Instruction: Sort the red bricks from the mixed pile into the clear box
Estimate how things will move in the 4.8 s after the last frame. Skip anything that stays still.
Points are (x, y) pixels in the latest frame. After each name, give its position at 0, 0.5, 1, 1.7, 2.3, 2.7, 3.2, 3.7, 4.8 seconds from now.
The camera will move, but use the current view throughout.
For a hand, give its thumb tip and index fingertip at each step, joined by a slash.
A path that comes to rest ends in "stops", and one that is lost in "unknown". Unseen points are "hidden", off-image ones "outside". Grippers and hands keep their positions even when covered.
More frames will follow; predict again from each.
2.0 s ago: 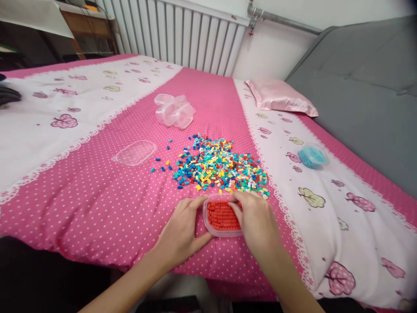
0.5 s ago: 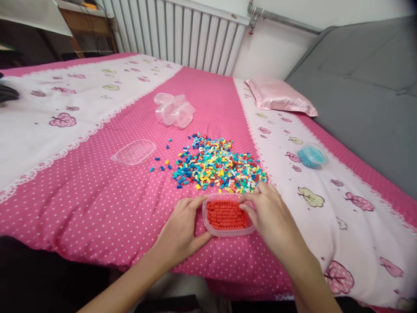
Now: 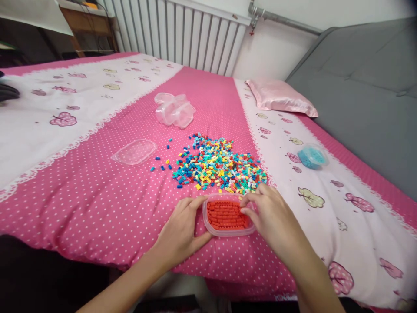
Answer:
small red brick: (240, 207) (230, 201) (204, 217) (200, 225) (230, 202) (236, 203) (235, 202) (237, 201) hidden
left hand: (211, 228)/(209, 199) (217, 234)/(208, 197) (204, 221)/(205, 215) (206, 223)/(198, 222) (208, 228)/(204, 214) (219, 242)/(209, 201) (214, 230)/(208, 202) stops
right hand: (246, 206)/(242, 209) (233, 199)/(230, 201) (211, 214)/(207, 218) (204, 220)/(200, 225) (231, 202)/(229, 204) (239, 201)/(237, 201) (242, 200)/(239, 202) (245, 200)/(239, 205) (272, 195)/(257, 191)

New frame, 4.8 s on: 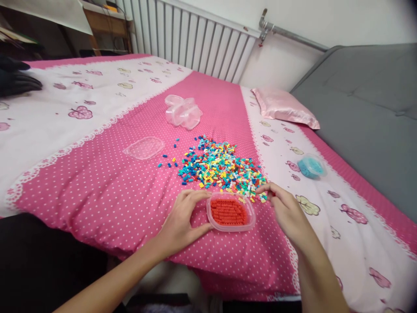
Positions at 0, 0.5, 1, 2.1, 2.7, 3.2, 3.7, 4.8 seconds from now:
small red brick: hidden (261, 190) (252, 192) (242, 196) (238, 200) (238, 201) (239, 200) (241, 200)
right hand: (271, 197)/(257, 192) (256, 193)/(260, 189) (254, 195)/(252, 192) (248, 200)/(239, 196) (241, 201)/(241, 201) (244, 200)/(239, 199) (247, 199)/(243, 202) (251, 203)/(242, 205)

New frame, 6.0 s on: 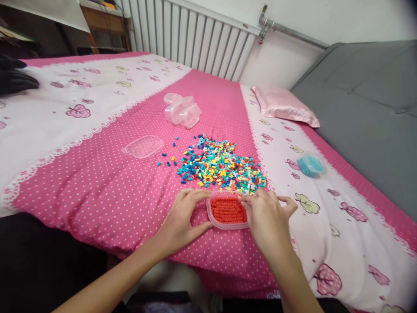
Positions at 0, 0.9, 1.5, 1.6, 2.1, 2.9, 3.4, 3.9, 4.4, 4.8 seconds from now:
left hand: (213, 220)/(212, 197) (209, 214)/(210, 194) stops
right hand: (248, 198)/(241, 204) (259, 180)/(262, 170) (244, 161)/(247, 153) (240, 162)/(243, 153) (244, 159)/(243, 158) (236, 170)/(235, 155) (230, 164)/(232, 163) (234, 165)/(234, 160) (234, 165)/(230, 164) (236, 164)/(232, 161)

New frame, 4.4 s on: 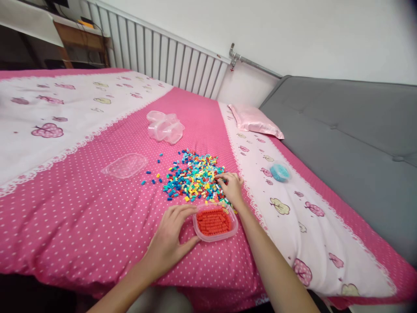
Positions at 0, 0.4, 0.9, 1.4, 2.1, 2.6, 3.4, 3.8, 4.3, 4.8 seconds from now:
small red brick: hidden (219, 176) (221, 178) (219, 180) (214, 182) (214, 177) (215, 180) (215, 184) (215, 182) (222, 178)
left hand: (196, 231)/(198, 213) (197, 231)/(199, 213) (197, 232)/(199, 213) (197, 231)/(199, 213) (198, 232)/(200, 214) (194, 230)/(192, 206) (215, 180)/(211, 182) (212, 182)/(209, 187) (211, 180)/(213, 180) (214, 186)/(210, 185)
right hand: (218, 179)/(215, 178) (220, 177)/(216, 175) (218, 177)/(218, 177) (216, 178)/(217, 179) (210, 179)/(214, 181) (216, 180)/(213, 179) (217, 181)/(217, 181) (216, 184)/(216, 184) (216, 183)/(217, 182) (224, 180)/(225, 178)

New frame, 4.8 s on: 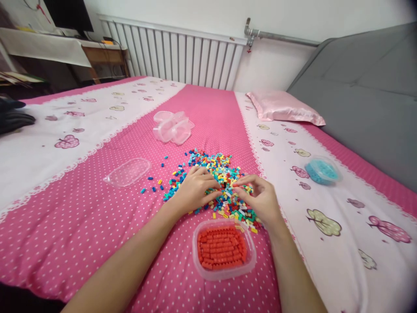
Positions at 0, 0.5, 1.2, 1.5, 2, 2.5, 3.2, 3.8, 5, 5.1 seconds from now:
small red brick: (233, 186) (247, 206) (209, 228) (205, 234) hidden hidden hidden hidden hidden hidden
left hand: (223, 195)/(219, 192) (221, 199)/(221, 194) (222, 201)/(222, 195) (222, 202)/(222, 195) (222, 203)/(222, 195) (222, 203)/(222, 196) (215, 188)/(217, 188) (204, 173)/(204, 178) (199, 169)/(201, 170) (199, 169)/(201, 170)
right hand: (235, 188)/(237, 186) (251, 207)/(244, 206) (213, 223)/(210, 234) (210, 228)/(209, 240) (211, 226)/(210, 239) (216, 230)/(209, 238) (242, 216)/(240, 217) (273, 222)/(268, 213) (260, 216)/(253, 203) (263, 216)/(254, 203)

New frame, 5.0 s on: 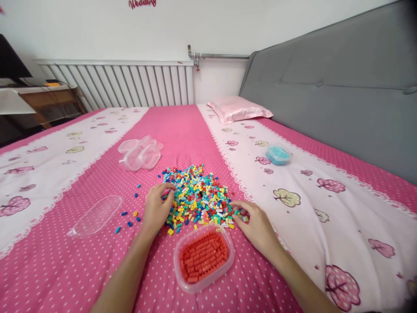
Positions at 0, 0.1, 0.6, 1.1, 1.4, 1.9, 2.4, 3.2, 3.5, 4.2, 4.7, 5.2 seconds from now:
small red brick: hidden hidden (235, 212) (233, 210) (234, 217) (197, 232) (219, 238) (221, 239) (220, 237) (219, 240) hidden hidden
left hand: (172, 191)/(176, 191) (172, 191)/(176, 191) (173, 191)/(177, 191) (174, 191)/(177, 192) (174, 195)/(179, 194) (176, 196)/(181, 194) (178, 195)/(182, 194) (177, 196)/(182, 194) (177, 195)/(182, 194) (178, 196)/(183, 194) (175, 195)/(180, 194) (164, 192)/(166, 186)
right hand: (237, 215)/(229, 205) (239, 214)/(230, 205) (239, 212)/(233, 212) (234, 210)/(232, 210) (233, 219)/(234, 216) (202, 230)/(200, 232) (224, 237)/(222, 239) (225, 235)/(222, 239) (224, 233)/(222, 238) (223, 232)/(222, 240) (241, 212)/(242, 208) (225, 222)/(226, 203)

